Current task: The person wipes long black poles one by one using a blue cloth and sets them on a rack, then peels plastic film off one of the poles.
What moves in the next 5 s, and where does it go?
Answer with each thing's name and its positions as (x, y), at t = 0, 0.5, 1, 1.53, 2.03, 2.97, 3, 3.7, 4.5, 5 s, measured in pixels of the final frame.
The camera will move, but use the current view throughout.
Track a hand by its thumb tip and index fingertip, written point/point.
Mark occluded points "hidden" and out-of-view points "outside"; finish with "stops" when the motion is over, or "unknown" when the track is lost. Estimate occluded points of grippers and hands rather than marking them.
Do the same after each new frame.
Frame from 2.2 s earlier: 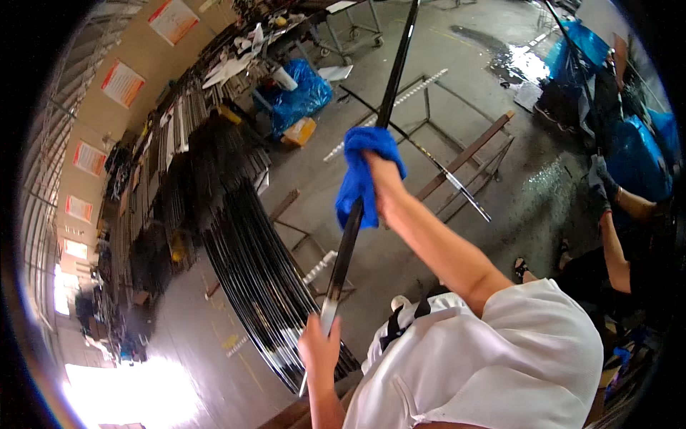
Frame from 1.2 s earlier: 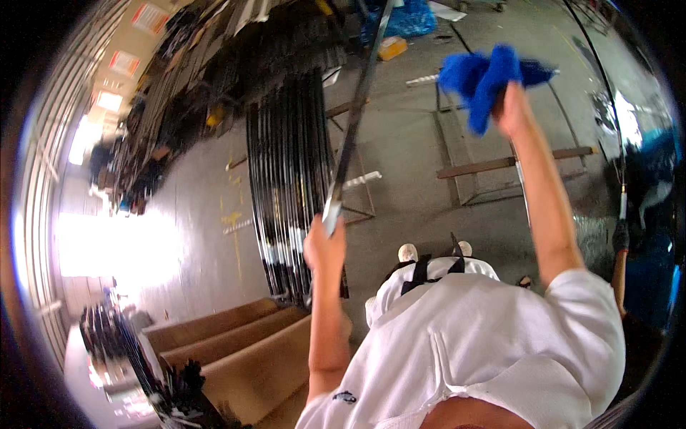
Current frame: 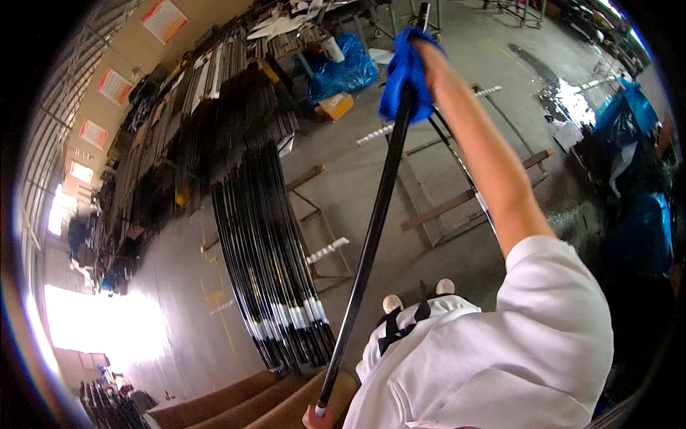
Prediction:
blue cloth: (406, 77) (436, 21) (403, 250) hidden hidden (508, 260) (501, 258) (417, 212) (419, 197) (384, 163)
long black pole with white band: (381, 209) (324, 275) (270, 267) (275, 262) hidden hidden hidden hidden hidden hidden
long black pole with white band: (454, 156) (454, 156) (454, 156) (454, 156) (454, 156) (445, 174) (442, 171) (370, 131) (383, 136) (370, 199)
left hand: (324, 402)/(320, 404) (348, 413)/(342, 418) (300, 343)/(299, 350) (298, 327)/(289, 332) (390, 262)/(388, 260) (461, 231)/(460, 226) (459, 233)/(458, 227) (399, 181)/(399, 167) (380, 239)/(363, 214) (308, 332)/(294, 335)
right hand: (407, 34)/(396, 43) (427, 9)/(410, 17) (407, 219)/(395, 226) unknown

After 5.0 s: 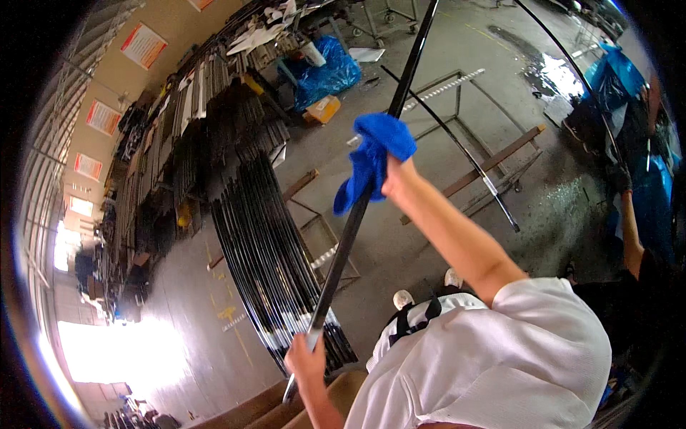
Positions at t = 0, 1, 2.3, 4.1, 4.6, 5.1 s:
blue cloth: (374, 158) (383, 130) (373, 129) (381, 276) (413, 267) (416, 275)
long black pole with white band: (366, 195) (291, 191) (361, 194) (263, 290) (259, 282) hidden
left hand: (318, 334)/(305, 338) (320, 329)/(318, 334) (330, 376)/(319, 382) (289, 339)/(283, 341) (283, 339)/(275, 337) (278, 326)/(266, 324)
right hand: (375, 122)/(362, 133) (398, 90)/(385, 97) (369, 90)/(357, 101) (378, 263)/(376, 260) (409, 267)/(413, 255) (420, 261)/(410, 264)

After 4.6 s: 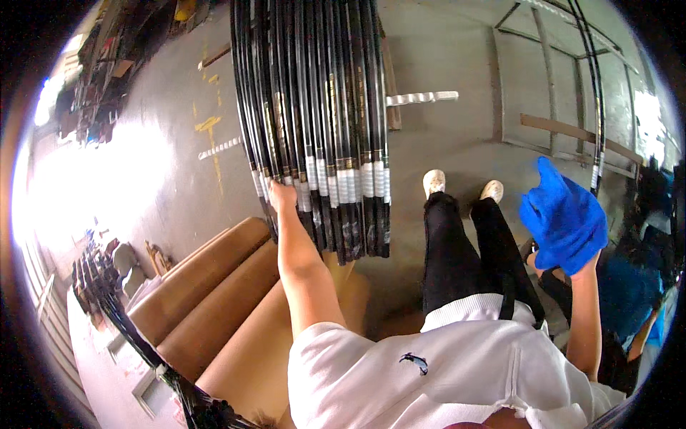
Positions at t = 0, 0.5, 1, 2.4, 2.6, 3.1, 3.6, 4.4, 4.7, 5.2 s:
blue cloth: (562, 219) (553, 227) (559, 277) (638, 298) (672, 262) (664, 253) (608, 301) (653, 188) hidden hidden
long black pole with white band: (595, 86) (595, 86) (595, 86) outside outside hidden hidden (544, 55) (544, 87) (562, 99)
left hand: (284, 189)/(273, 182) (288, 172)/(270, 165) (577, 173)/(571, 171) unknown
right hand: (565, 221)/(563, 201) (569, 217)/(550, 206) (574, 280)/(562, 268) (654, 276)/(648, 259) unknown

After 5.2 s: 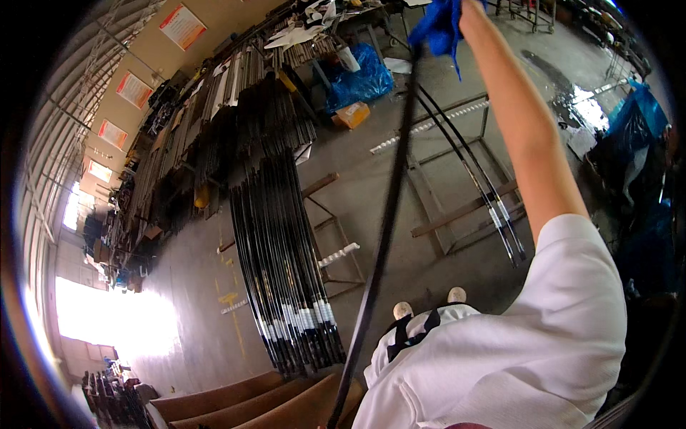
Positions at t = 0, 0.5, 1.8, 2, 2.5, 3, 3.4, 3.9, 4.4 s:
blue cloth: (439, 26) (381, 192) (338, 258) (340, 261) (352, 258) (365, 253) (361, 233) (371, 194) (446, 51)
long black pole with white band: (391, 209) (305, 208) (343, 204) (352, 204) (359, 201) (365, 197) (362, 186) (369, 220) (394, 223)
left hand: (336, 402)/(331, 411) (345, 319)/(341, 322) (334, 251)/(326, 245) (311, 248)/(313, 246) (240, 252)/(265, 242) (351, 257)/(340, 254) (363, 293)/(335, 275) (327, 346)/(316, 349) (306, 418)/(296, 417)
right hand: outside (409, 143)/(391, 151) (342, 237)/(336, 241) (348, 238)/(343, 240) (354, 226)/(349, 231) (360, 226)/(357, 231) (352, 213)/(348, 219) (371, 165)/(370, 172) (457, 21)/(448, 23)

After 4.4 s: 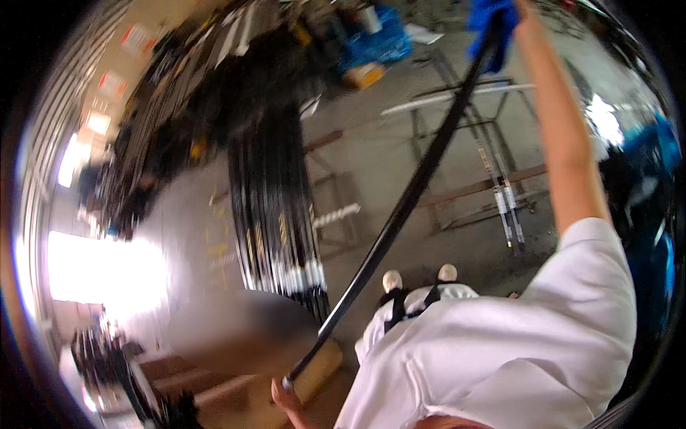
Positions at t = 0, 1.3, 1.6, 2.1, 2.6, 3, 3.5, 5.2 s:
blue cloth: (492, 27) (375, 258) (421, 268) (480, 308) (519, 314) (512, 243) (493, 257) (465, 126)
long black pole with white band: (413, 193) (262, 235) (256, 224) hidden hidden hidden hidden hidden
long black pole with white band: (482, 156) (482, 156) (482, 156) (482, 156) (479, 159) (489, 162) (467, 115) (438, 167)
left hand: (287, 382)/(277, 379) (281, 301)/(272, 302) (278, 298)/(265, 291) (458, 215)/(457, 215) (496, 205)/(495, 205) (503, 220)/(499, 214) (496, 159)/(500, 156) (313, 317)/(301, 320)
right hand: (511, 2)/(500, 1) (384, 241)/(376, 242) (412, 269)/(410, 257) (490, 306)/(487, 301) (536, 312)/(527, 307) (508, 246)/(500, 242) (495, 229)/(481, 225) (482, 102)/(478, 109)

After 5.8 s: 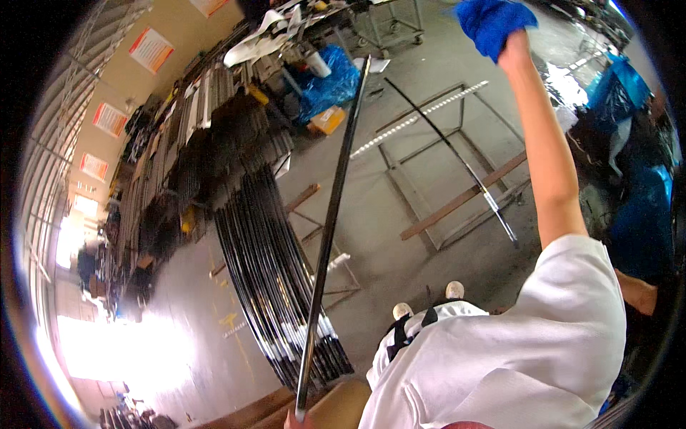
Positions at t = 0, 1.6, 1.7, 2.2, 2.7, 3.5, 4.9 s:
blue cloth: (492, 24) (434, 107) (436, 80) (429, 51) (408, 264) (372, 296) (537, 301)
long black pole with white band: (330, 220) (402, 201) (399, 210) (315, 297) (268, 293) (270, 293) hidden
left hand: (305, 397)/(298, 400) (313, 395)/(309, 396) (309, 416)/(305, 418) (341, 407)/(335, 412) (303, 346)/(300, 353) (306, 330)/(289, 329) (490, 199)/(482, 206)
right hand: (508, 9)/(493, 8) (434, 67)/(428, 78) (434, 41)/(427, 53) (448, 55)/(421, 62) (420, 224)/(400, 235) (378, 274)/(365, 281) (563, 303)/(546, 294)

